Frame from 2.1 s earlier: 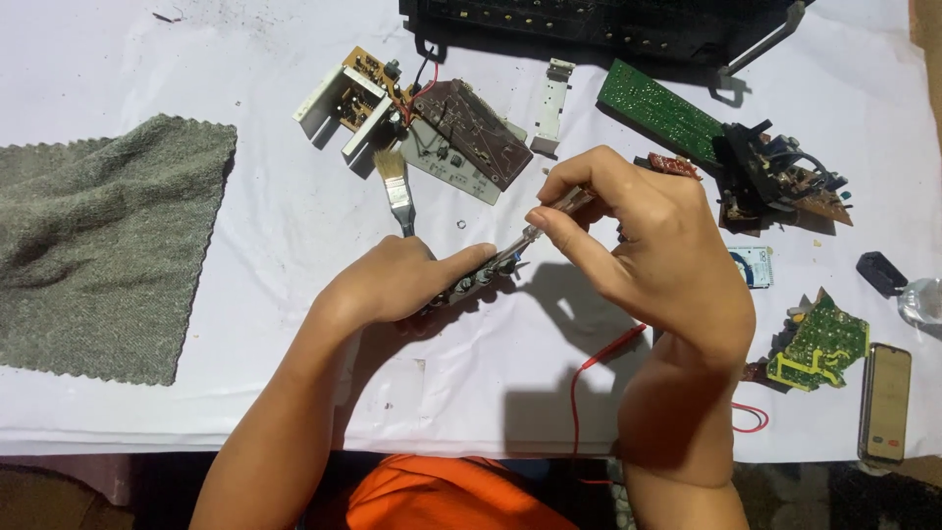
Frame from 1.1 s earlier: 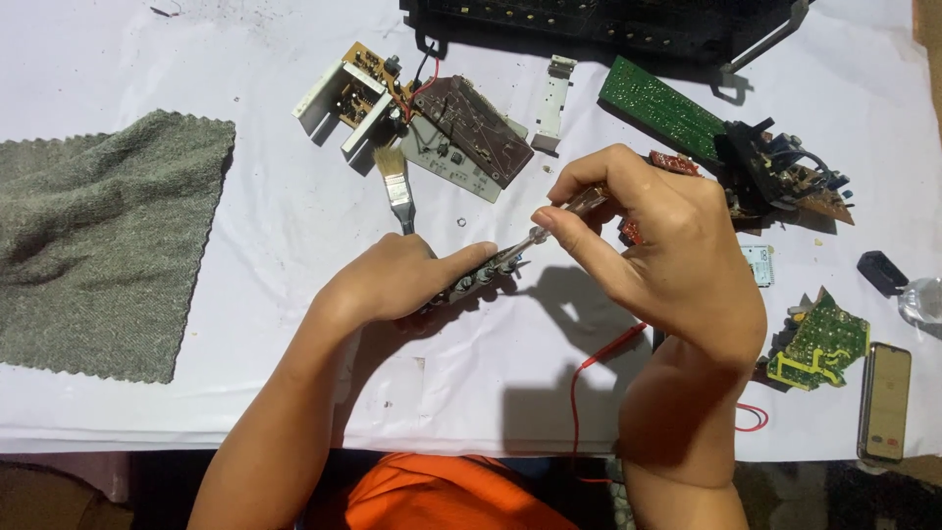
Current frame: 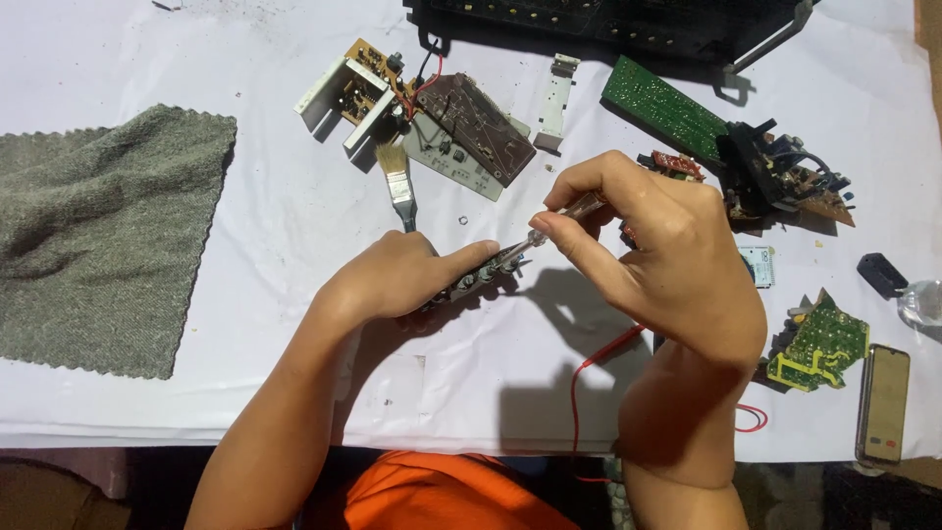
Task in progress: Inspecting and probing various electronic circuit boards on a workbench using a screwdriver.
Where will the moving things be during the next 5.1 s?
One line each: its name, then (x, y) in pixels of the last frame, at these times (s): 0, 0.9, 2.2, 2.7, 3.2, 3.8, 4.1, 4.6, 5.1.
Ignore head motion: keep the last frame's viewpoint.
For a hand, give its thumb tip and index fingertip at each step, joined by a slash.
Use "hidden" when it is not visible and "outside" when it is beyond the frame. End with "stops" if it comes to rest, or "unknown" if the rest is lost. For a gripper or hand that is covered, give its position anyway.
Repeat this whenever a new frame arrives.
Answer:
clear-handled tester screwdriver: (545, 230) (535, 236) (530, 230) (547, 228) (545, 223) (533, 247) (540, 234) stops
left hand: (500, 243)/(421, 300) (498, 243)/(425, 303) (502, 238)/(417, 292) (499, 244)/(423, 301) (499, 243)/(421, 299) (497, 245)/(442, 315) (500, 241)/(440, 311) (497, 246)/(427, 305) (496, 244)/(429, 308)
right hand: (542, 218)/(560, 207) (524, 235)/(525, 210) (472, 210)/(581, 240) (528, 220)/(549, 191) (514, 229)/(561, 192) (523, 258)/(531, 238) (517, 238)/(541, 221) (528, 249)/(530, 239) (522, 248)/(523, 228)

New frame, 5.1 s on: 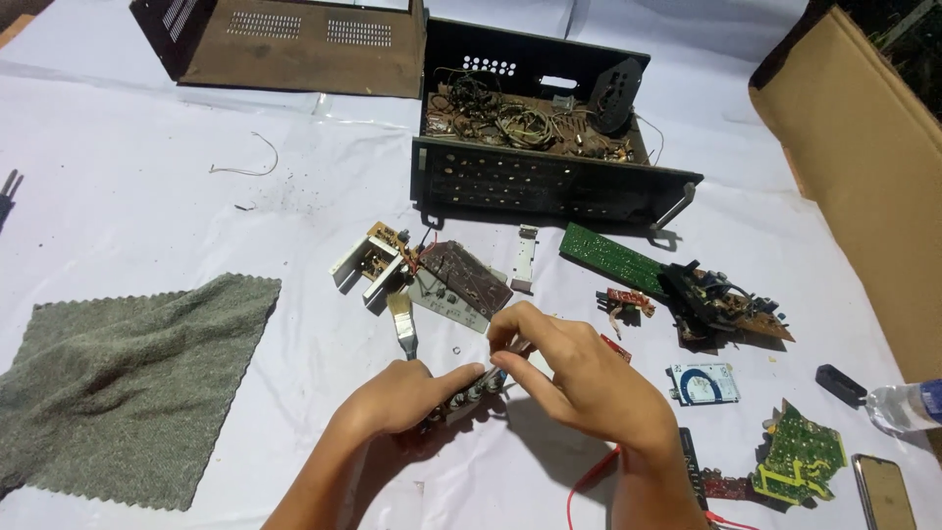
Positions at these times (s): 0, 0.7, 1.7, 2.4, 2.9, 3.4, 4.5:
clear-handled tester screwdriver: (509, 353) (508, 345) (503, 350) (496, 342) (500, 340) (493, 344) (492, 345)
left hand: (481, 364)/(428, 424) (484, 366)/(428, 420) (474, 380)/(451, 413) (475, 375)/(445, 414) (476, 377)/(443, 415) stops
right hand: (496, 360)/(496, 346) (483, 349)/(512, 338) (468, 354)/(469, 326) (482, 348)/(467, 300) (493, 341)/(481, 311) (481, 349)/(470, 320) (478, 349)/(476, 333)

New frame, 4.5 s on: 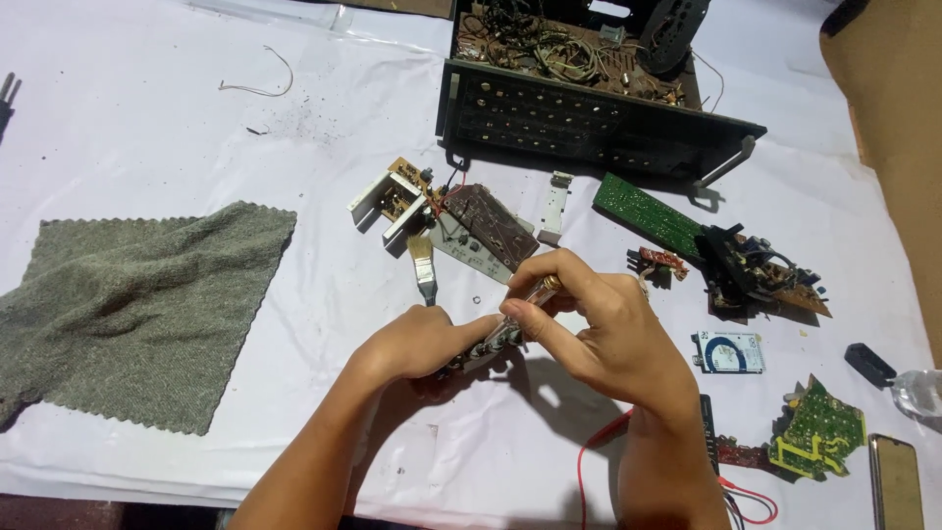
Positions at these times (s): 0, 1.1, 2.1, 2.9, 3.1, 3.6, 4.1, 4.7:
clear-handled tester screwdriver: (527, 300) (532, 302) (531, 310) (526, 317) (515, 328) stops
right hand: (511, 304)/(510, 287) (524, 310)/(517, 281) (519, 321)/(511, 294) (516, 327)/(507, 306) (508, 340)/(502, 319) (505, 344)/(490, 307) (492, 343)/(510, 328) (484, 347)/(479, 308)

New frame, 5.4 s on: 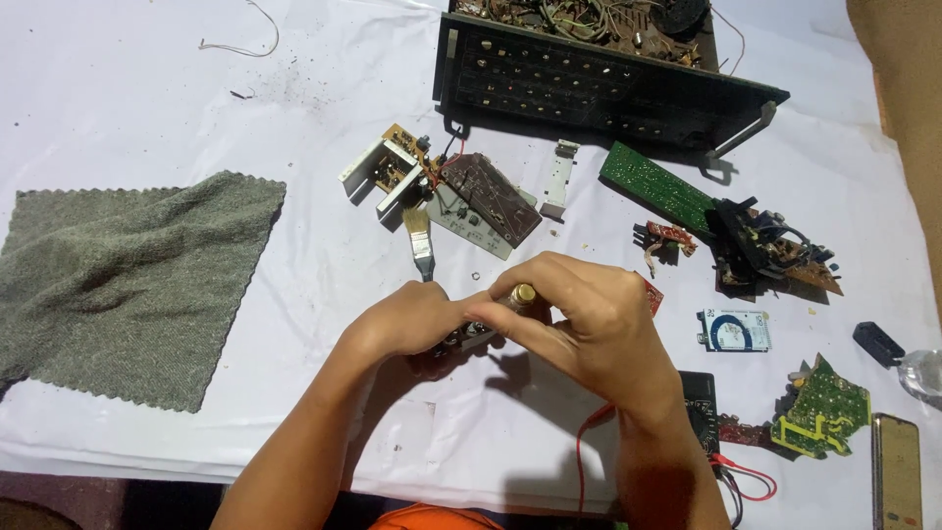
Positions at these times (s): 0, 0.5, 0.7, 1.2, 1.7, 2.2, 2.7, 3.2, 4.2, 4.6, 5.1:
clear-handled tester screwdriver: (505, 303) (504, 305) (509, 304) (507, 306) (511, 312) (509, 317) (511, 310) (497, 331) (512, 311) stops
left hand: (498, 300)/(442, 344) (479, 299)/(456, 343) (480, 298)/(477, 339) (480, 301)/(449, 352) (505, 299)/(445, 347) (496, 302)/(464, 344) (492, 295)/(453, 349) (482, 300)/(439, 343) (481, 298)/(468, 347) (496, 295)/(441, 355) (495, 295)/(446, 355)
right hand: (474, 314)/(497, 305) (454, 294)/(534, 311) (452, 293)/(560, 321) (466, 306)/(480, 276) (489, 328)/(490, 307) (466, 310)/(555, 327) (462, 285)/(552, 329) (480, 348)/(468, 334) (467, 298)/(551, 330) (488, 330)/(509, 316) (498, 330)/(501, 308)

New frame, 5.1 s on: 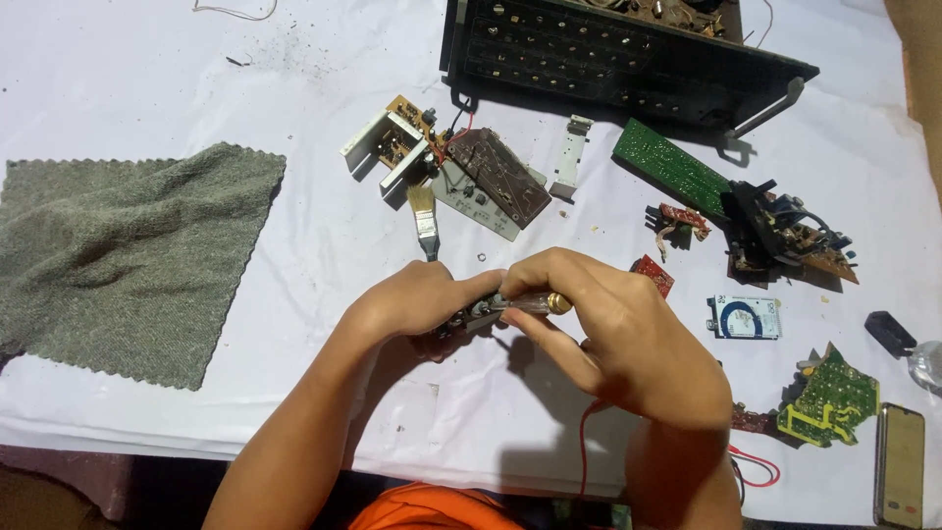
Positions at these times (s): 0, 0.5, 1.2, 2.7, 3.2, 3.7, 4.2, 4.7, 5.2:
clear-handled tester screwdriver: (527, 303) (532, 286) (536, 285) (569, 268) (552, 255) (550, 248) (549, 262) (548, 235) (519, 240)
narrow circuit board with potentiometers: (473, 314) (475, 312) (480, 290) (491, 256) (495, 257) (494, 256) (495, 257) (495, 259) (492, 266)
left hand: (506, 278)/(454, 339) (499, 271)/(458, 334) (479, 221)/(465, 335) (481, 284)/(487, 292) (487, 283)/(486, 291) (485, 283)/(490, 285) (488, 282)/(489, 287) (482, 284)/(489, 286) (470, 290)/(478, 295)
right hand: (511, 315)/(514, 293) (481, 282)/(584, 295) (507, 295)/(536, 276) (546, 256)/(572, 261) (527, 254)/(549, 253) (526, 245)/(545, 247) (540, 271)/(545, 259) (533, 243)/(570, 197) (514, 236)/(521, 217)

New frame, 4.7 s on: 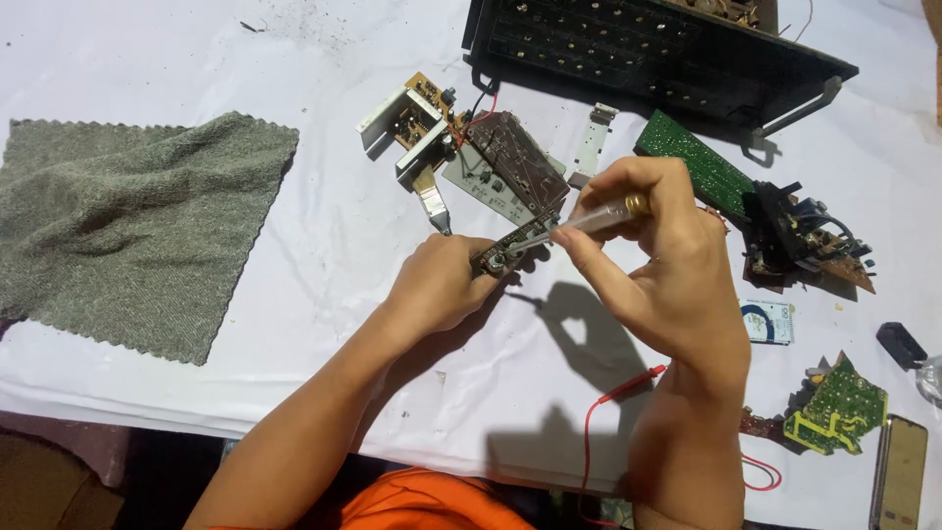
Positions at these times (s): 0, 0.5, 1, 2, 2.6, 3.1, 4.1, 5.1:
clear-handled tester screwdriver: (577, 225) (548, 229) (559, 224) (569, 239) (559, 237) (568, 239) (548, 233) (555, 224)
left hand: (496, 272)/(503, 274) (483, 278)/(491, 283) (486, 279)/(494, 284) (488, 278)/(491, 283) (493, 275)/(491, 280) (494, 276)/(490, 285) stops
right hand: (559, 233)/(604, 186) (543, 225)/(552, 205) (532, 202)/(598, 223) (539, 203)/(601, 245) (560, 235)/(544, 204) (532, 206)/(588, 246) (525, 237)/(555, 199) (542, 205)/(568, 154)

